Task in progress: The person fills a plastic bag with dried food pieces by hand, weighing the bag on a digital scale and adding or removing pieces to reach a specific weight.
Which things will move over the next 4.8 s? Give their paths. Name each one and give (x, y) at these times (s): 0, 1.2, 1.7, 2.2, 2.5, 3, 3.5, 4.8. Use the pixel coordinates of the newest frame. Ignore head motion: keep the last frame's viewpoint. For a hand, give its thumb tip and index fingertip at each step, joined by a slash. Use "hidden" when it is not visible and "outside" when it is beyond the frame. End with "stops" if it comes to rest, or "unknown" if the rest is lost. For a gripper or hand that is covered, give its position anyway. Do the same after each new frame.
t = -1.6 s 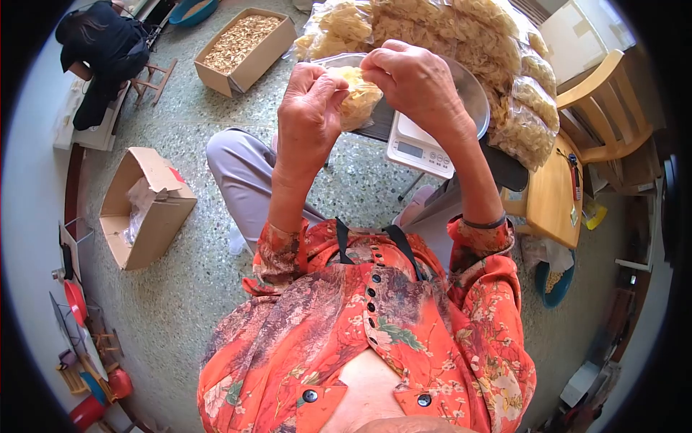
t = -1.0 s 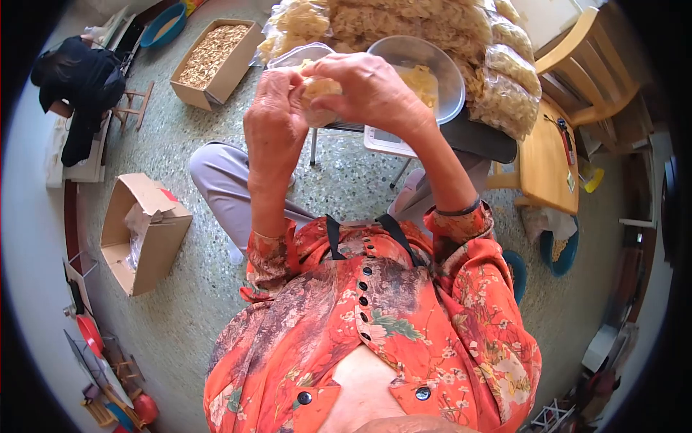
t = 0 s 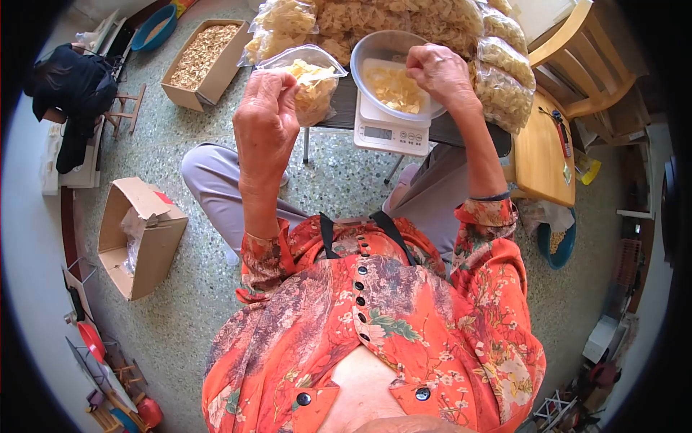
clear zip bag of dried yellow slices: (310, 86) (288, 84) (308, 89) (311, 87) (308, 83) (309, 83) (299, 86) (309, 89)
pinch of dried yellow slices: hidden hidden hidden (392, 82) (398, 64) (333, 40) hidden hidden
right hand: (413, 74)/(413, 69) (281, 96)/(293, 82) (389, 82)/(388, 73) (392, 89)/(386, 78) (405, 64)/(408, 61) (348, 42)/(351, 33) (302, 86)/(298, 73) (413, 67)/(413, 65)

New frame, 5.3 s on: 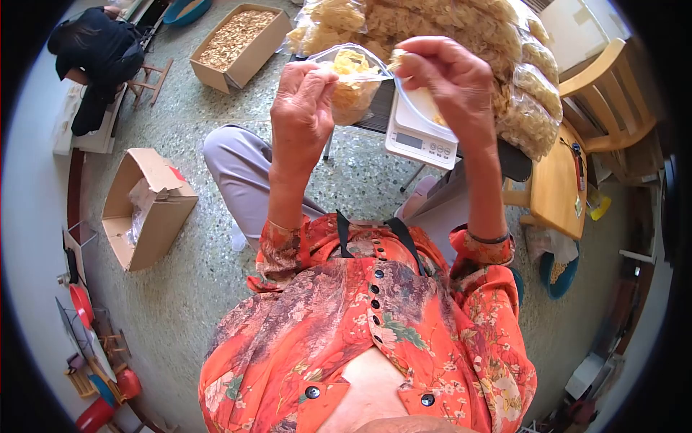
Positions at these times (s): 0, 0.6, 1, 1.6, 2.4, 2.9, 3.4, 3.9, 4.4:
pinch of dried yellow slices: hidden hidden hidden (421, 84) (398, 58) hidden hidden hidden hidden
right hand: (405, 57)/(402, 45) (349, 68)/(340, 57) (422, 54)/(419, 45) (430, 95)/(418, 76) (408, 50)/(410, 35) (340, 83)/(343, 73) (394, 82)/(404, 74) (458, 104)/(458, 87) (442, 94)/(441, 80)

